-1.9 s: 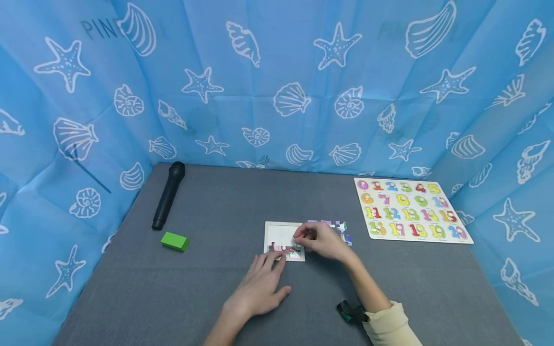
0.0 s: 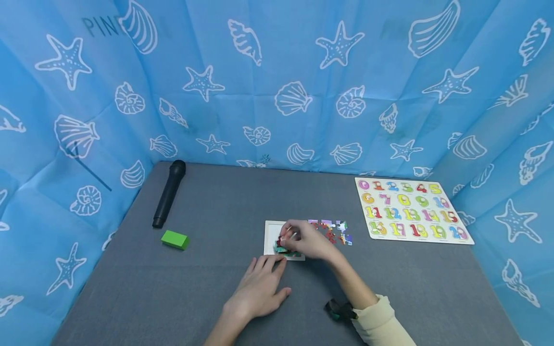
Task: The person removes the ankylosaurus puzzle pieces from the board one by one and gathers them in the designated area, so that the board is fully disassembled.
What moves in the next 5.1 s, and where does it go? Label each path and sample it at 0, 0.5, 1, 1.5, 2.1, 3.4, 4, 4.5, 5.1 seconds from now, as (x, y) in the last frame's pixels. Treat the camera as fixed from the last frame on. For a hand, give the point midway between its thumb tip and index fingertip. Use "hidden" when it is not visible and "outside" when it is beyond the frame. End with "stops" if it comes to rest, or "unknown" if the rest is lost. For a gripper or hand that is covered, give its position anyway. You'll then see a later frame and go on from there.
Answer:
green and red jigsaw piece: (280, 247) (310, 248) (315, 252) stops
red and teal jigsaw piece: (284, 250) (284, 250) (284, 250) (284, 250) (284, 250) (282, 250) (285, 246) (301, 249) (331, 253)
right hand: (287, 241) (317, 242) (323, 247) (322, 248) (316, 246) (286, 252) (288, 247) (311, 247) (334, 251)

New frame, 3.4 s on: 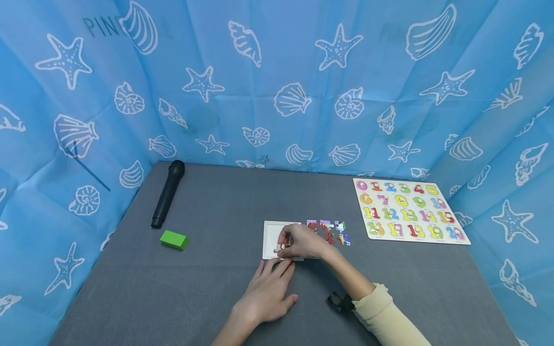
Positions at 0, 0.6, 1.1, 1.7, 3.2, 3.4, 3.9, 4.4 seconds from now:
red and teal jigsaw piece: (281, 250) (284, 246) (300, 249) (330, 253) stops
right hand: (285, 252) (287, 247) (310, 247) (333, 252) (333, 255) (332, 252) (314, 248) (300, 250)

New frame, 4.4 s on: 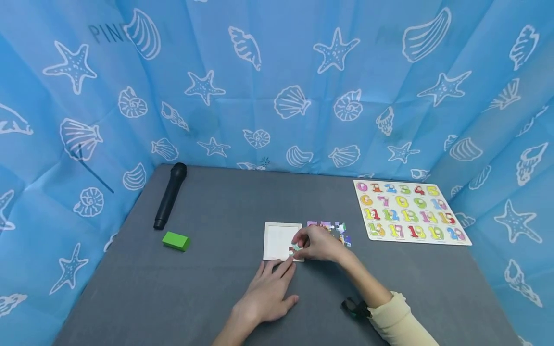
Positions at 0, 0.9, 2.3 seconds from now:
light blue corner jigsaw piece: (295, 252) (295, 250) (347, 254)
right hand: (301, 251) (300, 249) (352, 249)

